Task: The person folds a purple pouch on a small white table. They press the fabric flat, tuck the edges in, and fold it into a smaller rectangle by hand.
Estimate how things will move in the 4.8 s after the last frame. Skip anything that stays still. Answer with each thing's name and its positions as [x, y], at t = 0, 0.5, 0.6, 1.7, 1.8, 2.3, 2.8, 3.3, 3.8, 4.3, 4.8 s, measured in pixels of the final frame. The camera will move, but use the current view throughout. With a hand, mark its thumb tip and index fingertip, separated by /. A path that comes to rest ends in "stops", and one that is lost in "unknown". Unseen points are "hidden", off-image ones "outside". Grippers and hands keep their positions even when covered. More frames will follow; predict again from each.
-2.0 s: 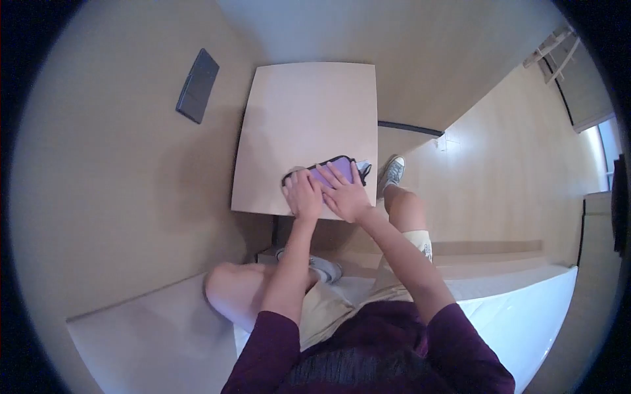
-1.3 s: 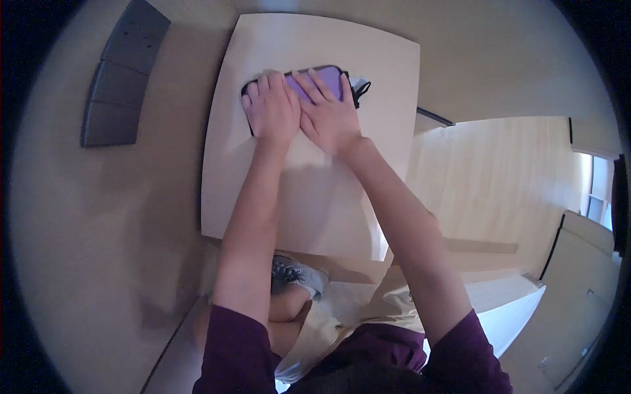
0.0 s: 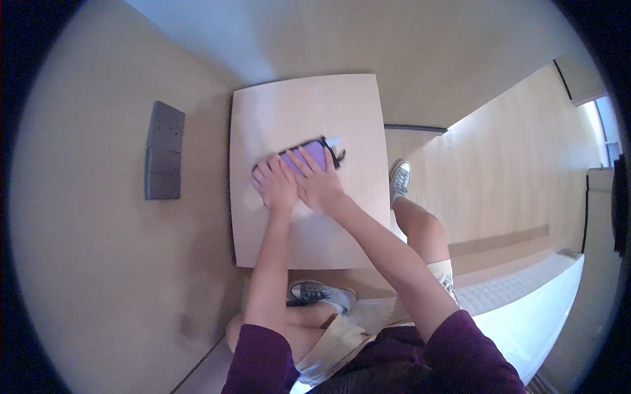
purple cloth pouch with black trim: [294, 167] [331, 226] [331, 229] [335, 156] [335, 146] [329, 103] [327, 99] [326, 170] [321, 230] [298, 227] [284, 194]
left hand: [283, 164]/[275, 160] [327, 225]/[319, 216] [327, 228]/[320, 220] [331, 145]/[324, 146] [332, 135]/[324, 136] [325, 92]/[318, 89] [323, 89]/[315, 88] [323, 169]/[314, 166] [318, 225]/[309, 223] [294, 218]/[285, 215] [277, 184]/[270, 181]
right hand: [298, 183]/[286, 163] [337, 247]/[331, 224] [342, 253]/[334, 231] [342, 142]/[351, 114] [341, 132]/[348, 104] [334, 90]/[339, 74] [330, 88]/[336, 71] [328, 166]/[330, 139] [325, 224]/[324, 195] [304, 230]/[311, 225] [282, 184]/[293, 187]

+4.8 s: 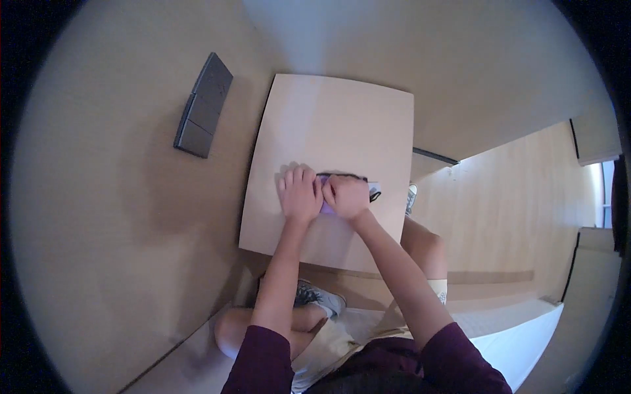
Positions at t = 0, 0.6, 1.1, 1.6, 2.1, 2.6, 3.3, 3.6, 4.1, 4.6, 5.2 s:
purple cloth pouch with black trim: [324, 193] [311, 128] [310, 123] [334, 194] [348, 219] [348, 218] [365, 226] [355, 221] [351, 216] [347, 174] [346, 174]
left hand: [319, 181]/[312, 177] [302, 116]/[294, 115] [301, 111]/[292, 111] [327, 183]/[317, 180] [348, 220]/[339, 209] [328, 239]/[342, 213] [349, 229]/[348, 203] [356, 224]/[350, 218] [349, 208]/[345, 209] [332, 153]/[339, 153] [328, 164]/[333, 146]
right hand: [326, 183]/[335, 189] [311, 115]/[319, 121] [312, 112]/[320, 115] [335, 190]/[343, 190] [357, 228]/[360, 219] [384, 234]/[381, 220] [401, 201]/[396, 201] [374, 219]/[377, 205] [356, 211]/[362, 207] [349, 170]/[356, 167] [350, 170]/[358, 168]

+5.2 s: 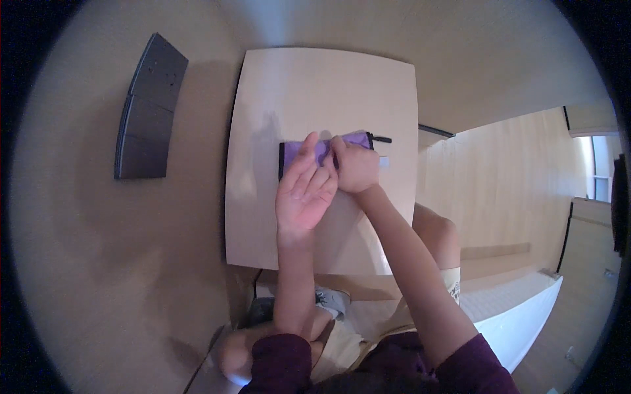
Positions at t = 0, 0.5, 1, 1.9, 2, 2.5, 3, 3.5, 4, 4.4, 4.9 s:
purple cloth pouch with black trim: [325, 159] [327, 157] [326, 158] [323, 158] [322, 159] [322, 158] [322, 159] [314, 147] [295, 108] [274, 82] [295, 113]
left hand: [305, 154]/[310, 132] [301, 150]/[305, 132] [313, 151]/[327, 141] [299, 151]/[294, 148] [284, 153]/[277, 148] [265, 147]/[254, 136] [272, 149]/[265, 141] [323, 143]/[311, 118] [300, 97]/[293, 78] [276, 67]/[267, 51] [296, 104]/[286, 84]
right hand: [329, 154]/[338, 151] [331, 150]/[340, 149] [329, 149]/[339, 148] [328, 149]/[337, 149] [329, 147]/[337, 150] [326, 151]/[335, 148] [326, 150]/[334, 147] [322, 141]/[322, 125] [300, 96]/[306, 91] [282, 59]/[289, 57] [299, 103]/[303, 98]

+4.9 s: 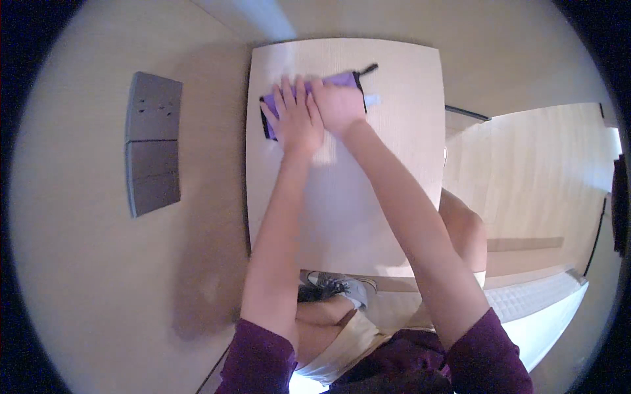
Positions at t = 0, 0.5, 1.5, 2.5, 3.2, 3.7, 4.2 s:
purple cloth pouch with black trim: [312, 105] [348, 199] [359, 237] [293, 194] [288, 133] [284, 79] [374, 84]
left hand: [311, 97]/[298, 76] [352, 197]/[338, 167] [358, 244]/[335, 224] [286, 190]/[258, 173] [280, 126]/[260, 109] [279, 77]/[259, 63] [376, 83]/[340, 66]
right hand: [314, 95]/[318, 89] [353, 193]/[358, 179] [369, 263]/[366, 238] [308, 226]/[298, 197] [296, 159]/[289, 130] [299, 102]/[288, 75] [391, 104]/[380, 80]

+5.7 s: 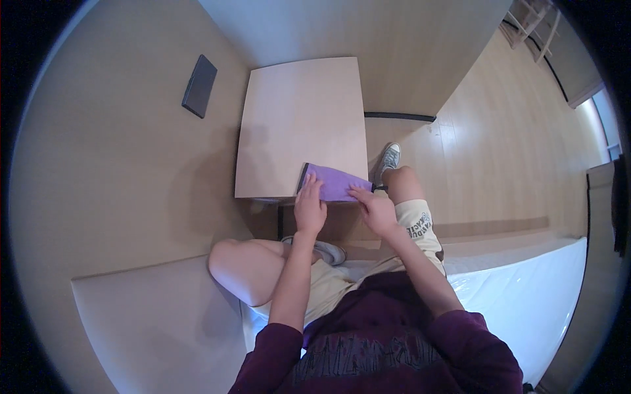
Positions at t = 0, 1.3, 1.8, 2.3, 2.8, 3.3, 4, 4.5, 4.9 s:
purple cloth pouch with black trim: [335, 184] [328, 167] [310, 145] [291, 113] [286, 97] [296, 117] [329, 178] stops
left hand: [326, 201]/[318, 177] [324, 167]/[318, 172] [309, 138]/[301, 148] [289, 105]/[284, 113] [269, 86]/[270, 90] [291, 113]/[287, 118] [326, 175]/[320, 182] [328, 189]/[320, 191] [333, 187]/[322, 191]
right hand: [366, 206]/[355, 189] [336, 176]/[338, 167] [314, 146]/[320, 147] [292, 110]/[299, 110] [278, 87]/[284, 87] [294, 112]/[301, 117] [337, 179]/[340, 175] [352, 188]/[350, 176] [348, 187]/[349, 181]

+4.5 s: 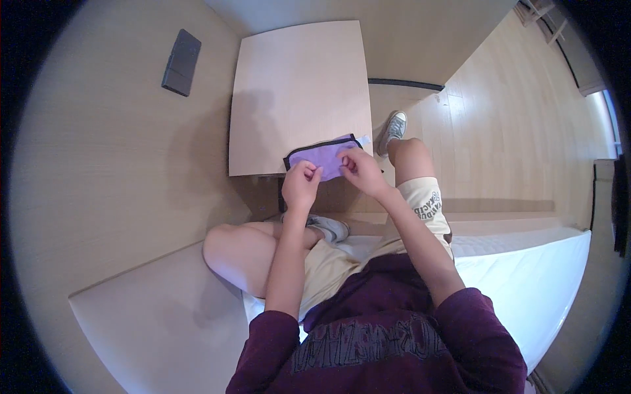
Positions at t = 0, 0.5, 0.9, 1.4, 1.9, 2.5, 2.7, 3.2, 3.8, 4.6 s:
purple cloth pouch with black trim: [322, 161] [323, 163] [318, 148] [303, 127] [294, 112] [278, 90] [271, 86] [248, 86] [333, 131] [341, 171]
left hand: [320, 170]/[313, 172] [326, 167]/[315, 171] [320, 151]/[310, 156] [305, 130]/[296, 131] [296, 114]/[288, 115] [279, 92]/[273, 92] [271, 87]/[266, 88] [251, 84]/[245, 88] [332, 135]/[320, 139] [339, 181]/[324, 177]
right hand: [344, 169]/[341, 157] [340, 168]/[341, 161] [332, 151]/[332, 146] [313, 127]/[314, 124] [302, 111]/[304, 108] [281, 89]/[284, 84] [272, 83]/[273, 77] [255, 84]/[252, 77] [340, 134]/[343, 125] [357, 178]/[352, 165]

